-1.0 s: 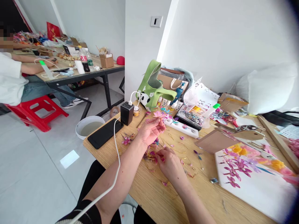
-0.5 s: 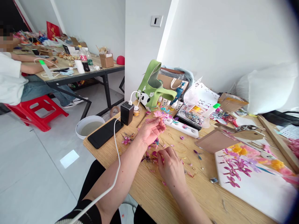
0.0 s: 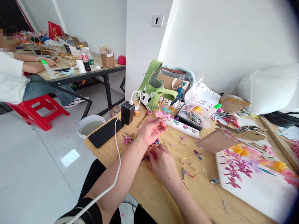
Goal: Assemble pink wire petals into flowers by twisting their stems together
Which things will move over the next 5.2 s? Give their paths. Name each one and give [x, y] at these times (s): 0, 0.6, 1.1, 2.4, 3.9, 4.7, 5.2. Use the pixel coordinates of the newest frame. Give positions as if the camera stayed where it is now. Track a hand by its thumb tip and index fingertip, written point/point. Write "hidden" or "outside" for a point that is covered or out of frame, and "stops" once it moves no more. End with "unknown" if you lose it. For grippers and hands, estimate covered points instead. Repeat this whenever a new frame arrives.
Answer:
pink wire flower: [160, 115] [160, 115] [156, 113] [176, 130] [189, 159] [188, 160] [190, 161]
pink petal on gold wire stem: hidden hidden [163, 158] [187, 157] [193, 166] [195, 163] [195, 164]
left hand: [162, 121]/[162, 120] [162, 120]/[162, 121] [158, 118]/[158, 117] [179, 136]/[177, 136] [191, 161]/[188, 162] [191, 162]/[187, 164] [192, 163]/[189, 165]
right hand: [151, 152]/[149, 156] [156, 151]/[154, 156] [157, 151]/[155, 155] [190, 159]/[184, 160] [200, 163]/[191, 167] [206, 161]/[193, 168] [203, 163]/[194, 168]

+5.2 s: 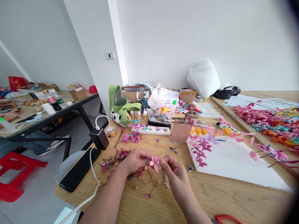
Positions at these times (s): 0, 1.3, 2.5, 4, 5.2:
pink wire flower: [154, 162] [154, 161] [153, 157] [156, 153] [157, 157]
pink petal on gold wire stem: [158, 163] [157, 161] [156, 163] [168, 210] [170, 207]
left hand: [154, 164]/[157, 165] [155, 163]/[156, 166] [154, 161]/[154, 161] [156, 157]/[158, 158] [159, 161]/[161, 161]
right hand: [161, 159]/[160, 167] [160, 158]/[158, 167] [155, 163]/[158, 172] [173, 198]/[174, 207] [164, 156]/[166, 167]

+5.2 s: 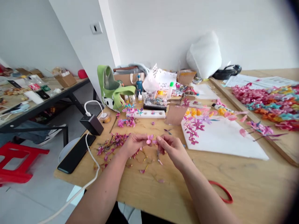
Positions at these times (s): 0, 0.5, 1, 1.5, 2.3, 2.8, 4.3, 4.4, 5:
pink wire flower: [150, 139] [149, 139] [147, 135] [151, 140] [151, 141] [145, 136] [151, 140] [151, 140] [153, 147]
pink petal on gold wire stem: [161, 181] [161, 181] [159, 176] [156, 143] [156, 144] [163, 163] [168, 179] stops
left hand: [152, 143]/[154, 143] [150, 143]/[152, 140] [147, 139]/[148, 139] [152, 143]/[154, 141] [152, 143]/[154, 142] [147, 139]/[147, 138] [153, 143]/[155, 141] [153, 143]/[156, 141] [154, 147]/[155, 150]
right hand: [157, 137]/[158, 148] [157, 146]/[160, 154] [163, 174]/[162, 178] [155, 151]/[157, 153] [157, 140]/[159, 148] [163, 158]/[166, 162] [155, 142]/[156, 151] [154, 142]/[156, 151] [158, 139]/[158, 145]

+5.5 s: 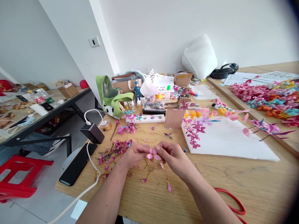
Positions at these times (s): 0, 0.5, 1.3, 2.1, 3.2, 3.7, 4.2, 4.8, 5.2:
pink wire flower: [153, 154] [154, 159] [149, 142] [152, 142] [154, 142] [152, 144] [151, 148] [152, 153] [151, 161]
left hand: [153, 157]/[154, 157] [154, 160]/[156, 164] [149, 145]/[149, 142] [152, 145]/[153, 146] [154, 146]/[156, 145] [153, 146]/[154, 146] [152, 150]/[153, 152] [152, 154]/[152, 158] [152, 162]/[154, 165]
right hand: [154, 146]/[156, 156] [152, 152]/[154, 157] [152, 146]/[153, 157] [151, 145]/[153, 155] [153, 146]/[156, 154] [155, 142]/[155, 152] [153, 147]/[157, 154] [156, 142]/[158, 155] [150, 154]/[156, 163]

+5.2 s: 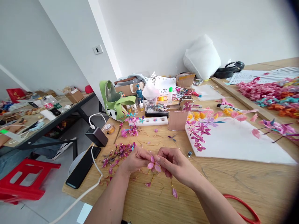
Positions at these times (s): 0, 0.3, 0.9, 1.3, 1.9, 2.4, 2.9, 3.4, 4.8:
right hand: [152, 158]/[158, 166] [153, 160]/[160, 169] [152, 156]/[159, 170] [154, 155]/[158, 172] [149, 162]/[156, 172] [149, 164]/[157, 171] [152, 157]/[158, 166] [152, 160]/[156, 170] [153, 161]/[157, 166]

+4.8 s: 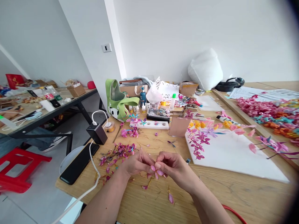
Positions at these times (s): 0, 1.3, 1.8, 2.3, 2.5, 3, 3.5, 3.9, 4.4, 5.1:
pink wire flower: [156, 171] [158, 178] [156, 153] [157, 154] [156, 153] [155, 151] [156, 153] [155, 151] [154, 149] [157, 148]
left hand: [154, 171]/[159, 173] [156, 177]/[160, 179] [156, 154]/[159, 158] [157, 154]/[160, 159] [157, 154]/[159, 160] [156, 153]/[158, 158] [157, 155]/[159, 159] [155, 153]/[159, 155] [154, 151]/[158, 151] [154, 152]/[160, 151]
right hand: [157, 164]/[159, 169] [155, 164]/[162, 173] [162, 151]/[159, 163] [158, 152]/[159, 163] [158, 152]/[159, 162] [159, 152]/[157, 161] [159, 152]/[159, 163] [160, 153]/[158, 161] [162, 151]/[157, 158] [157, 155]/[153, 155]

